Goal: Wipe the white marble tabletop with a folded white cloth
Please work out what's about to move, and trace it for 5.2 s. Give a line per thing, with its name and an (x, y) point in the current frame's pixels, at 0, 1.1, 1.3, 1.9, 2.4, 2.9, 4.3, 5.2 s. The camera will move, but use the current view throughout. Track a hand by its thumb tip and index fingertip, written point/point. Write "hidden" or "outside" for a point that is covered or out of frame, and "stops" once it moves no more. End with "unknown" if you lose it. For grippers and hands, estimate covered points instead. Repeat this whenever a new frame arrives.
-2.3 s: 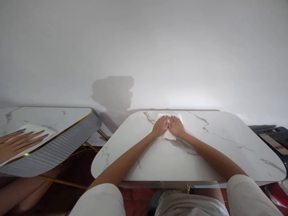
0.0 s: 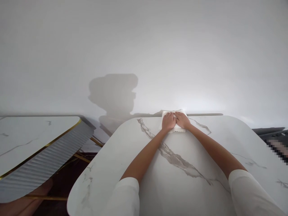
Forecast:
folded white cloth: (175, 121) (183, 171) (190, 186) (189, 142) (190, 121) (202, 141) (211, 135) (215, 124)
left hand: (173, 117)/(175, 115) (182, 163)/(182, 149) (189, 175)/(187, 157) (187, 136)/(186, 127) (190, 119)/(190, 115) (201, 138)/(199, 128) (211, 129)/(207, 122) (216, 119)/(213, 114)
right hand: (176, 118)/(173, 113) (186, 163)/(181, 149) (194, 175)/(187, 158) (192, 137)/(186, 128) (193, 119)/(188, 114) (205, 138)/(199, 129) (212, 129)/(206, 123) (218, 120)/(212, 115)

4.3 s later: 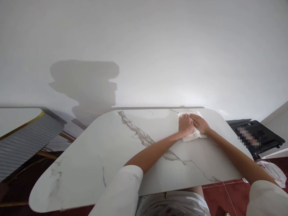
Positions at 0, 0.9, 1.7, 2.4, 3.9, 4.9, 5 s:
folded white cloth: (191, 127) (196, 117) (204, 143) (224, 158) (216, 119) (236, 156) (234, 158)
left hand: (191, 121)/(189, 115) (197, 112)/(195, 108) (204, 138)/(201, 128) (226, 153)/(221, 139) (218, 115)/(214, 109) (241, 153)/(235, 139) (238, 154)/(233, 140)
right hand: (193, 121)/(188, 116) (198, 113)/(194, 108) (206, 138)/(200, 129) (226, 153)/(219, 140) (217, 115)/(213, 110) (241, 153)/(235, 141) (238, 154)/(233, 141)

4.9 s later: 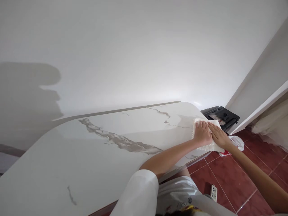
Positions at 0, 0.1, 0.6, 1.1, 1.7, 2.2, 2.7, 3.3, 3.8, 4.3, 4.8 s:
folded white cloth: (208, 136) (206, 137) (188, 123) (177, 110) (174, 114) (190, 125) (194, 139) (180, 120) (170, 112) (171, 117) (188, 134)
left hand: (210, 132)/(206, 122) (208, 133)/(205, 124) (191, 119)/(188, 112) (179, 106)/(177, 102) (175, 111)/(172, 105) (190, 121)/(187, 114) (196, 135)/(193, 125) (180, 117)/(179, 111) (172, 107)/(170, 103) (171, 115)/(168, 109) (190, 130)/(185, 121)
right hand: (211, 132)/(206, 124) (209, 133)/(204, 125) (192, 119)/(188, 113) (180, 106)/(177, 102) (176, 110)/(172, 106) (191, 121)/(186, 115) (197, 134)/(192, 125) (182, 117)/(178, 111) (173, 107)/(170, 103) (173, 114)/(168, 109) (190, 129)/(185, 122)

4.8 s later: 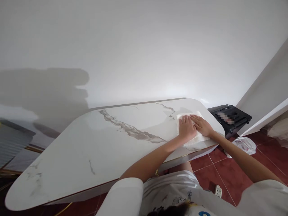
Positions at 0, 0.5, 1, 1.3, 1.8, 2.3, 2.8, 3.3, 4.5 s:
folded white cloth: (191, 129) (185, 136) (178, 112) (174, 108) (166, 109) (175, 121) (182, 139) (165, 129) (158, 113)
left hand: (193, 124)/(188, 116) (186, 130)/(184, 120) (178, 109)/(178, 104) (174, 104)/(174, 100) (166, 106)/(165, 102) (175, 117)/(173, 110) (182, 135)/(180, 124) (164, 123)/(165, 118) (158, 108)/(159, 105)
right hand: (194, 124)/(189, 117) (188, 129)/(184, 121) (180, 109)/(179, 104) (177, 104)/(174, 99) (169, 106)/(166, 101) (177, 116)/(173, 110) (185, 134)/(180, 124) (168, 123)/(166, 115) (160, 107)/(159, 104)

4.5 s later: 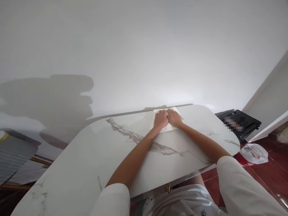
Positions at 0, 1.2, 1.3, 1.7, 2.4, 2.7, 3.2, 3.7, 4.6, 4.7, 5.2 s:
folded white cloth: (166, 120) (163, 147) (163, 140) (162, 121) (155, 119) (155, 125) (161, 144) (161, 163) (153, 123) (153, 121) (145, 119)
left hand: (167, 115)/(167, 112) (162, 140)/(163, 132) (162, 134)/(163, 126) (162, 117)/(163, 113) (155, 114)/(156, 110) (154, 120)/(155, 115) (160, 139)/(161, 130) (160, 157)/(160, 144) (151, 119)/(153, 116) (151, 117)/(153, 114) (143, 116)/(146, 112)
right hand: (168, 115)/(167, 110) (165, 139)/(162, 131) (165, 133)/(161, 126) (164, 116)/(161, 112) (156, 114)/(155, 110) (156, 120)/(155, 114) (163, 138)/(160, 129) (164, 155)/(160, 143) (153, 119)/(152, 114) (153, 117)/(152, 112) (145, 115)/(145, 111)

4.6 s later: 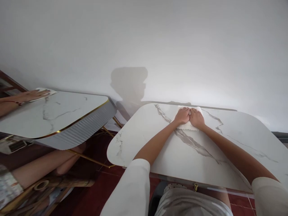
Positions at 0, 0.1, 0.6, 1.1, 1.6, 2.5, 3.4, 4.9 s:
folded white cloth: (189, 118) (189, 116) (182, 112) (178, 122) (175, 147) (167, 123) (160, 111) (133, 140)
left hand: (189, 114)/(191, 112) (188, 112)/(190, 110) (182, 109)/(184, 106) (178, 118)/(180, 114) (173, 142)/(176, 131) (165, 118)/(169, 113) (158, 108)/(162, 104) (129, 134)/(138, 126)
right hand: (191, 114)/(190, 109) (190, 112)/(189, 108) (184, 109)/(184, 105) (180, 118)/(179, 112) (176, 142)/(175, 131) (168, 118)/(168, 113) (160, 108)/(163, 104) (131, 135)/(139, 125)

